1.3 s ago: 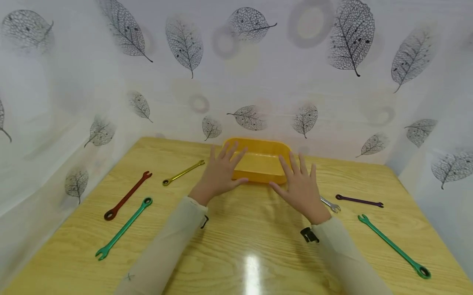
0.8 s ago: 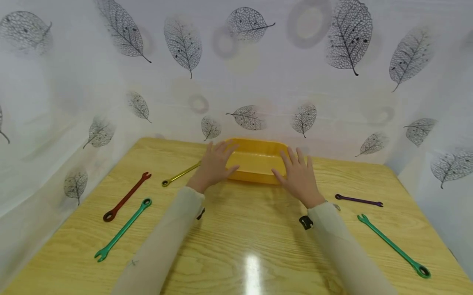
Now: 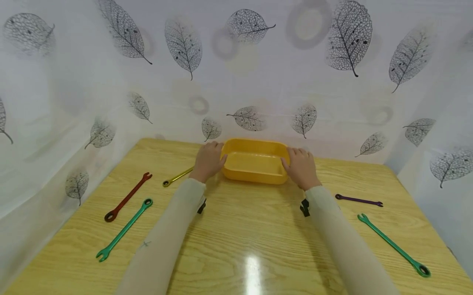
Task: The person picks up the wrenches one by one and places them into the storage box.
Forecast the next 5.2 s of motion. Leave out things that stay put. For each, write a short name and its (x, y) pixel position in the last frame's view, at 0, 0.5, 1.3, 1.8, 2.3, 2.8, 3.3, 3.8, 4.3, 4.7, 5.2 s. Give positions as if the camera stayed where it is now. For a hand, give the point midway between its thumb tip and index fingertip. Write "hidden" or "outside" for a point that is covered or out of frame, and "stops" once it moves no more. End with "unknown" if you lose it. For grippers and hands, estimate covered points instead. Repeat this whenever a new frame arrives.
yellow plastic storage box: (255, 161) (255, 161) (256, 161) (256, 161) (258, 165) (259, 168) (259, 173) (259, 178) (258, 181) (258, 184) (257, 188)
left hand: (224, 150) (222, 149) (222, 153) (220, 155) (220, 157) (220, 162) (219, 166) (218, 170) (215, 179) (214, 181) (213, 186)
right hand: (284, 154) (287, 154) (291, 159) (293, 162) (296, 168) (298, 172) (299, 176) (301, 182) (302, 188) (302, 191) (302, 195)

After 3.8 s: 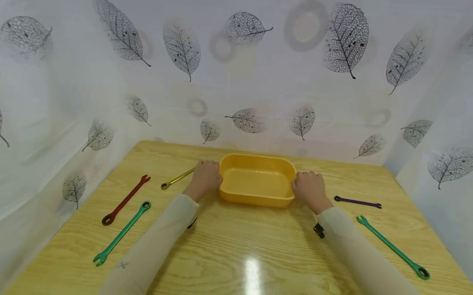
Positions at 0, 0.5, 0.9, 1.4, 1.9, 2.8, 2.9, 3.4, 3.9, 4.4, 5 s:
yellow plastic storage box: (257, 179) (256, 183) (256, 186) (256, 190) (255, 195) (258, 204) (258, 204) (258, 209) (259, 213) (259, 216) (259, 218)
left hand: (216, 172) (214, 181) (212, 183) (211, 187) (210, 191) (210, 202) (210, 202) (210, 207) (209, 211) (209, 215) (209, 216)
right hand: (299, 184) (300, 190) (300, 192) (300, 196) (301, 203) (306, 212) (306, 212) (308, 218) (309, 222) (310, 227) (311, 228)

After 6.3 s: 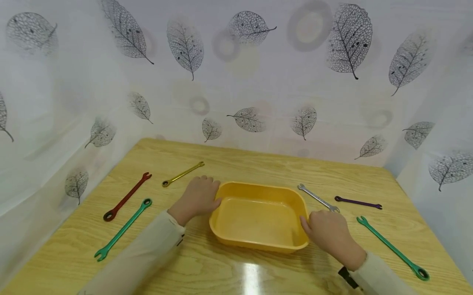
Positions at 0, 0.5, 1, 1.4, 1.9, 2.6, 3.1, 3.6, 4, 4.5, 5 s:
left hand: (218, 194) (229, 185) stops
right hand: (310, 226) (313, 218) (315, 208) (318, 202) (320, 192) (322, 193) (318, 196) (319, 199) (321, 199) (320, 203) (318, 203)

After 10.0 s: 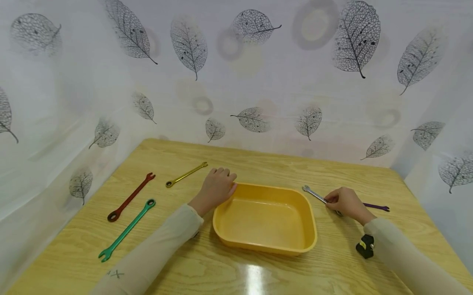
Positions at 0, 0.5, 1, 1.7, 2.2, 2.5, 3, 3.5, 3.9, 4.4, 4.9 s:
silver wrench: (323, 200) (323, 200) (322, 200) (323, 199) (324, 198) (323, 198) (325, 192) (325, 184) (320, 182) (311, 180) (302, 179)
right hand: (326, 204) (325, 203) (324, 204) (327, 204) (328, 204) (328, 203) (331, 198) (333, 190) (328, 187) (321, 186) (312, 184)

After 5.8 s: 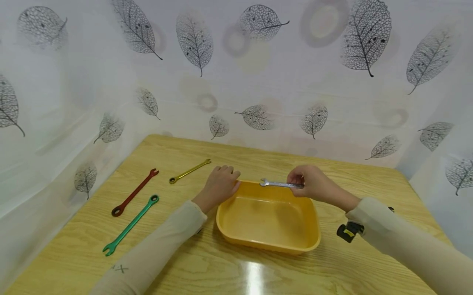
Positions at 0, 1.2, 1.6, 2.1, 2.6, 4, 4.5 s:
silver wrench: (282, 184) (262, 193) (260, 194) (260, 196) (260, 198) (260, 199) (261, 201)
right hand: (291, 188) (266, 195) (264, 197) (264, 199) (265, 201) stops

